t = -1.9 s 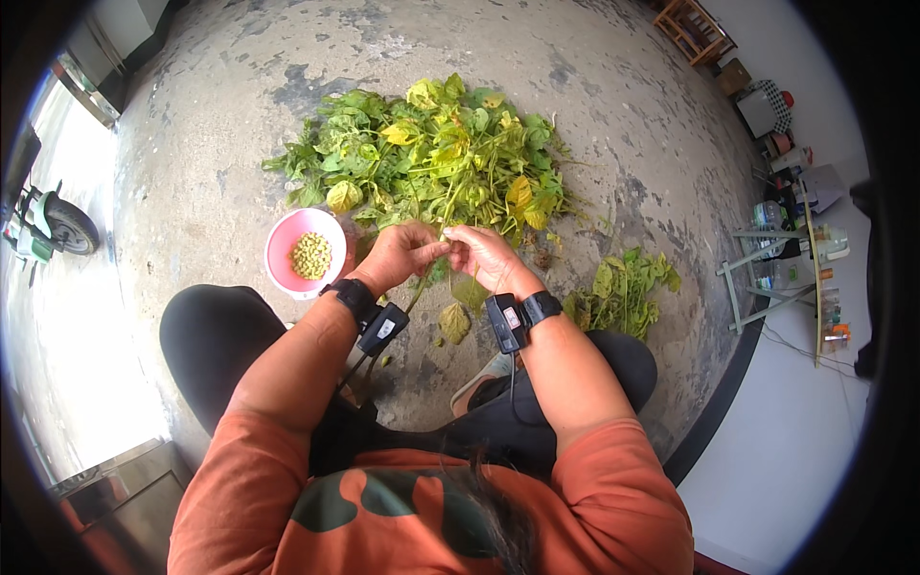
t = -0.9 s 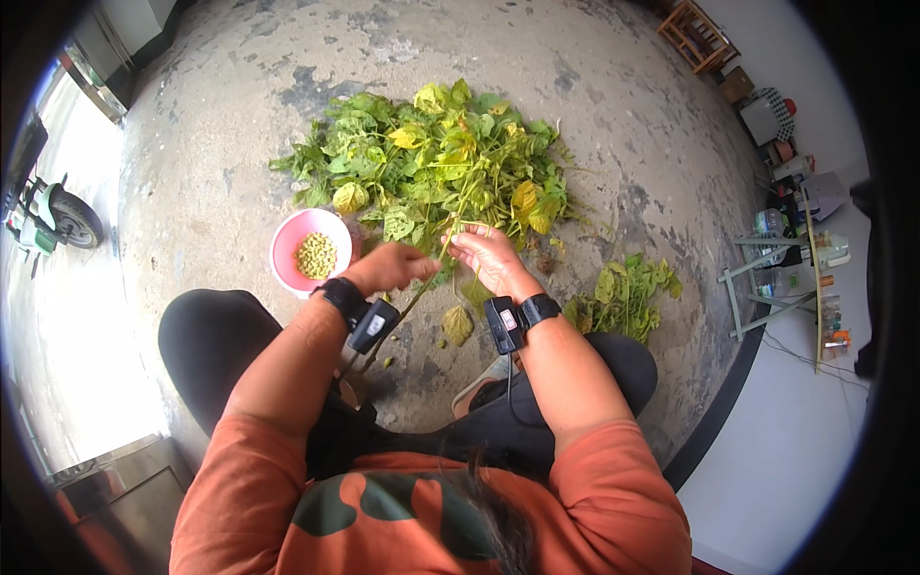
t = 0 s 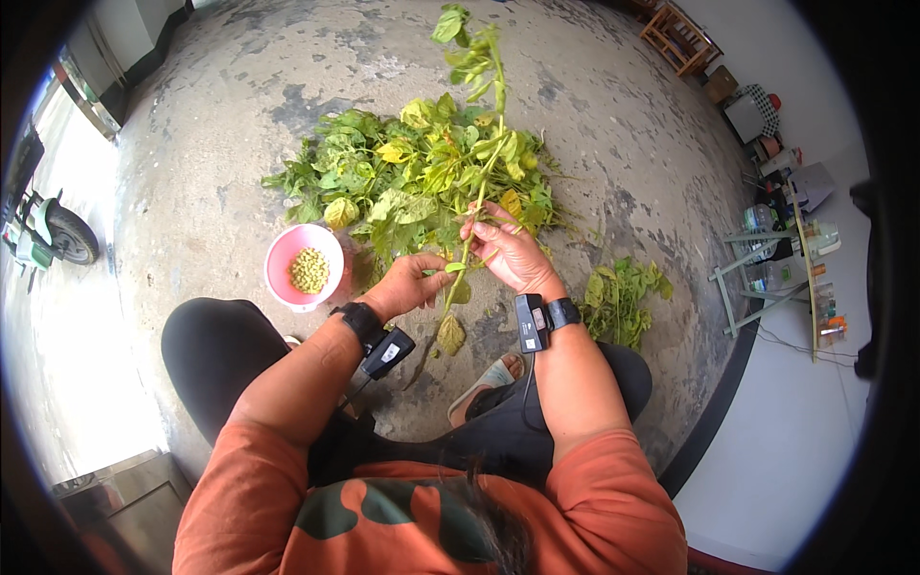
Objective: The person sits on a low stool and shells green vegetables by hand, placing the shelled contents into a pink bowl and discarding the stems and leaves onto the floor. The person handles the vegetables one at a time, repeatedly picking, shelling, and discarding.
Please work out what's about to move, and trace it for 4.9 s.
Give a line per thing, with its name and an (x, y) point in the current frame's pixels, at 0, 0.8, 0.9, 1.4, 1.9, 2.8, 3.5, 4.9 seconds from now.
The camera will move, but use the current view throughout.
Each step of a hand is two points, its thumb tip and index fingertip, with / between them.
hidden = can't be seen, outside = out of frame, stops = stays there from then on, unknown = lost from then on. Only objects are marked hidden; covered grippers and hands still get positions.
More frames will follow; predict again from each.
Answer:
sparse green soybean stalk: (480, 194) (492, 181) (497, 180) (489, 182) (400, 196) (404, 199) (473, 211) hidden
left hand: (450, 277)/(456, 269) (447, 275)/(446, 274) (444, 275)/(444, 272) (418, 212)/(413, 209) (386, 170)/(398, 174) (394, 185)/(402, 186) (395, 188)/(396, 181) (408, 255)/(404, 251)
right hand: (480, 226)/(472, 208) (478, 232)/(472, 218) (478, 233)/(472, 219) (459, 272)/(453, 260) (431, 326)/(423, 312) (435, 315)/(428, 302) (474, 262)/(467, 250) (492, 266)/(501, 259)

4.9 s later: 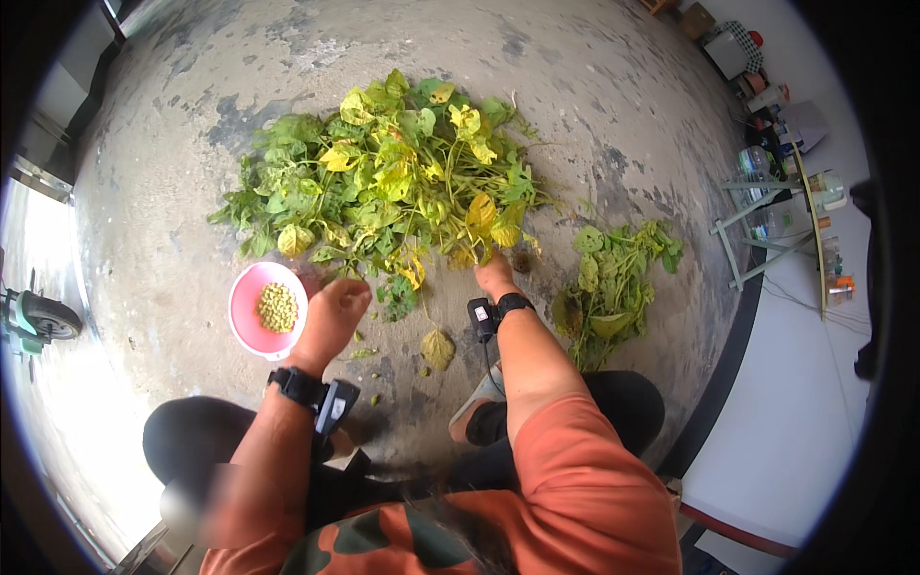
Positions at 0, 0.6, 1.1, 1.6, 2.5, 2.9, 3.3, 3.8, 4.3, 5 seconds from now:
bushy yellow-leaved soybean plant: (453, 180) (429, 169) (460, 138) (360, 165) (411, 192) (456, 183) (389, 186) (398, 183) (394, 189) (393, 195)
left hand: (368, 298)/(363, 290) (391, 307)/(388, 296) (390, 228)/(398, 217) (379, 258)/(376, 236) (399, 271)/(407, 253) (408, 283)/(399, 265) (385, 264)/(394, 262) (403, 273)/(413, 256) (400, 271)/(398, 262) (410, 296)/(411, 285)
right hand: (474, 264)/(484, 252) (468, 223)/(460, 246) (485, 250)/(477, 292) (418, 277)/(418, 282) (430, 244)/(428, 225) (454, 225)/(461, 207) (439, 231)/(451, 210) (414, 256)/(413, 255) (410, 267)/(408, 262) (412, 276)/(414, 282)

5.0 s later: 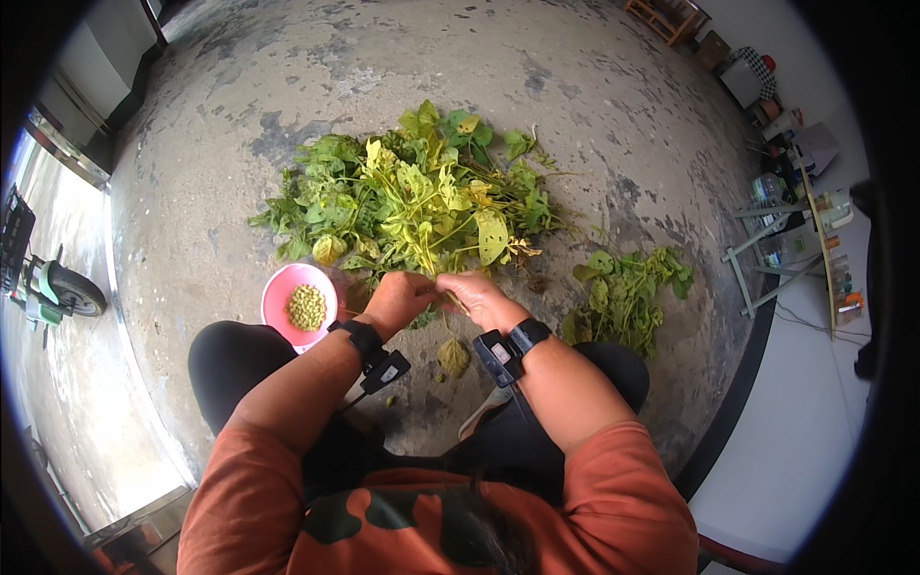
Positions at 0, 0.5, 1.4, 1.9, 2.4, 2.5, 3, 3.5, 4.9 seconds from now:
bushy yellow-leaved soybean plant: (423, 208) (423, 206) (420, 208) (417, 214) (414, 216) (414, 217) (413, 214) (416, 206) (407, 220)
left hand: (432, 297)/(434, 288) (425, 268)/(430, 274) (427, 287)/(425, 291) (423, 292)/(421, 300) (428, 300)/(414, 295) (425, 300)/(413, 296) (429, 297)/(420, 298) (425, 275)/(424, 292) (424, 307)/(410, 307)
right hand: (435, 280)/(436, 286) (437, 270)/(439, 272) (434, 274)/(430, 269) (432, 279)/(430, 283) (430, 285)/(426, 287) (427, 288)/(423, 290) (427, 284)/(428, 292) (433, 269)/(431, 275) (429, 282)/(424, 274)

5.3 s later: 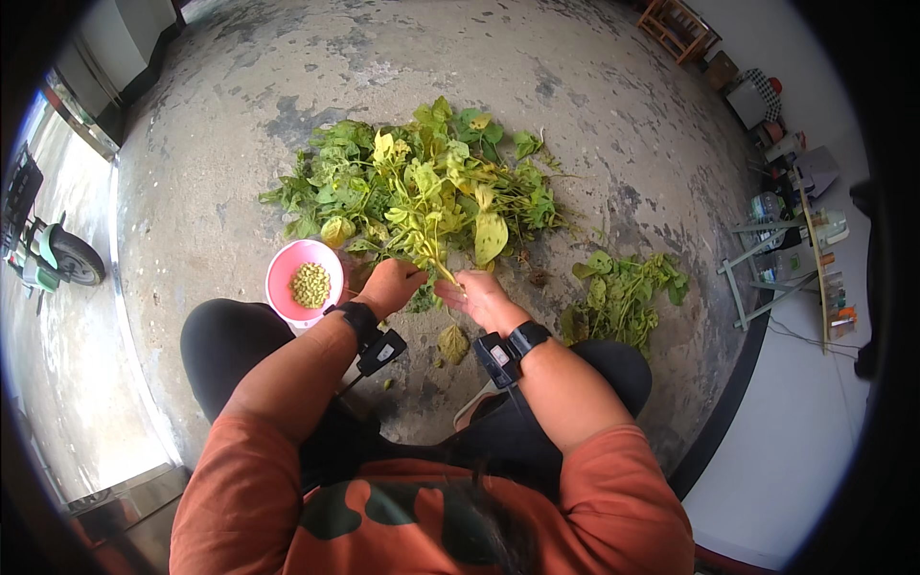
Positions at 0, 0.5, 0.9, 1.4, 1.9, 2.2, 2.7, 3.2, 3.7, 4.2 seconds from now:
bushy yellow-leaved soybean plant: (427, 206) (427, 204) (428, 201) (427, 199) (423, 202) (422, 207) (420, 243) (420, 238) (408, 244) (392, 226)
left hand: (425, 278)/(415, 282) (432, 279)/(420, 283) (437, 280)/(427, 284) (428, 256)/(435, 278) (421, 265)/(416, 284) (405, 267)/(407, 279) (323, 256)/(319, 249) (262, 194)/(269, 184) (329, 209)/(338, 206) (395, 295)/(395, 305)
right hand: (453, 269)/(447, 268) (432, 270)/(435, 271) (435, 267)/(438, 274) (437, 260)/(436, 264) (424, 271)/(424, 269) (431, 266)/(433, 266) (451, 282)/(455, 281) (424, 326)/(439, 312) (431, 301)/(426, 308) (408, 275)/(410, 276)

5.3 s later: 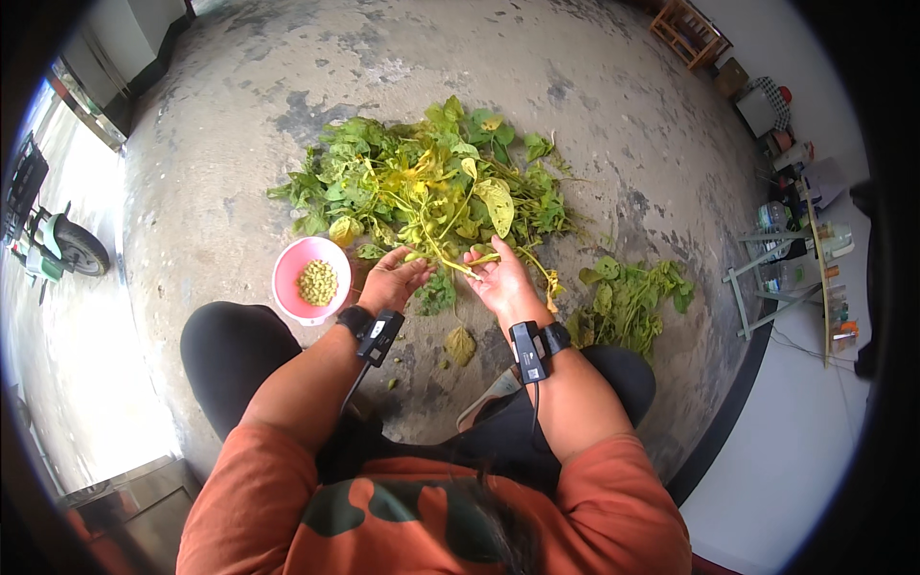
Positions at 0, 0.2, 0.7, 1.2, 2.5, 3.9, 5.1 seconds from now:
bushy yellow-leaved soybean plant: (431, 208) (429, 210) (411, 216) (409, 224) (403, 231) stops
small soybean branch with pods: (492, 256) (486, 259) (467, 268) (478, 276) (462, 266) (460, 276) (460, 260)
left hand: (419, 261)/(421, 256) (416, 261)/(418, 254) (434, 267)/(443, 280) (418, 288)/(417, 305) (444, 256)/(442, 255) (453, 286)/(442, 289) (444, 251)/(447, 271)
right hand: (494, 237)/(477, 249) (487, 240)/(475, 246) (455, 258)/(441, 268) (454, 267)/(444, 295) (459, 249)/(455, 253) (458, 271)/(459, 278) (464, 255)/(463, 263)

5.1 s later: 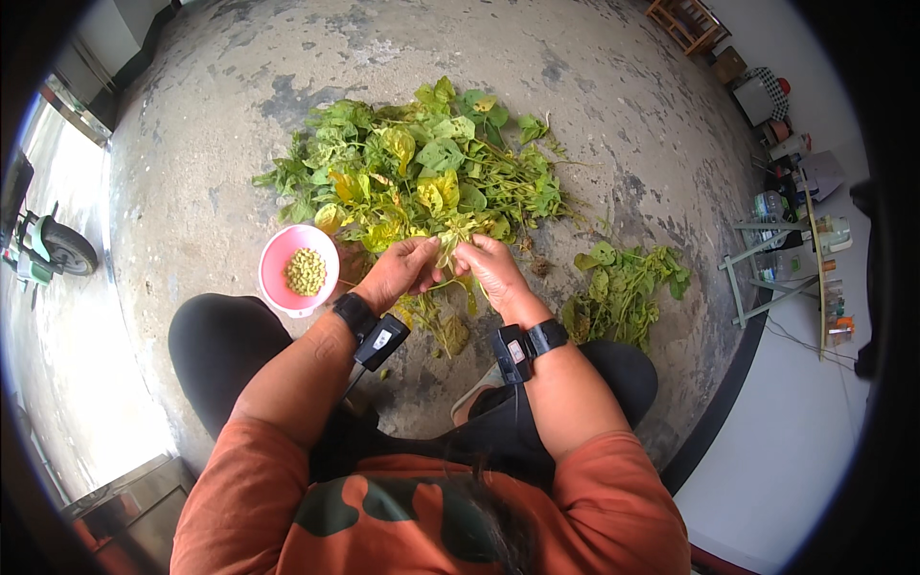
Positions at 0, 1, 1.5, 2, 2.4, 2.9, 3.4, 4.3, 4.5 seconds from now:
small soybean branch with pods: (451, 249) (450, 262) (462, 276) (459, 260) (469, 265) (466, 279) (462, 277) stops
left hand: (435, 240)/(438, 260) (436, 258)/(437, 272) (442, 255)/(441, 251) (422, 242)/(427, 251) (442, 255)/(444, 259) (442, 261)/(438, 259) (444, 274)/(435, 272) (456, 266)/(455, 287) (451, 260)/(454, 285)
right hand: (456, 244)/(455, 252) (443, 259)/(439, 269) (453, 252)/(450, 253) (463, 242)/(455, 249) (479, 237)/(478, 256) (464, 256)/(452, 255) (456, 264)/(456, 264) (465, 261)/(456, 262) (467, 262)/(456, 260)

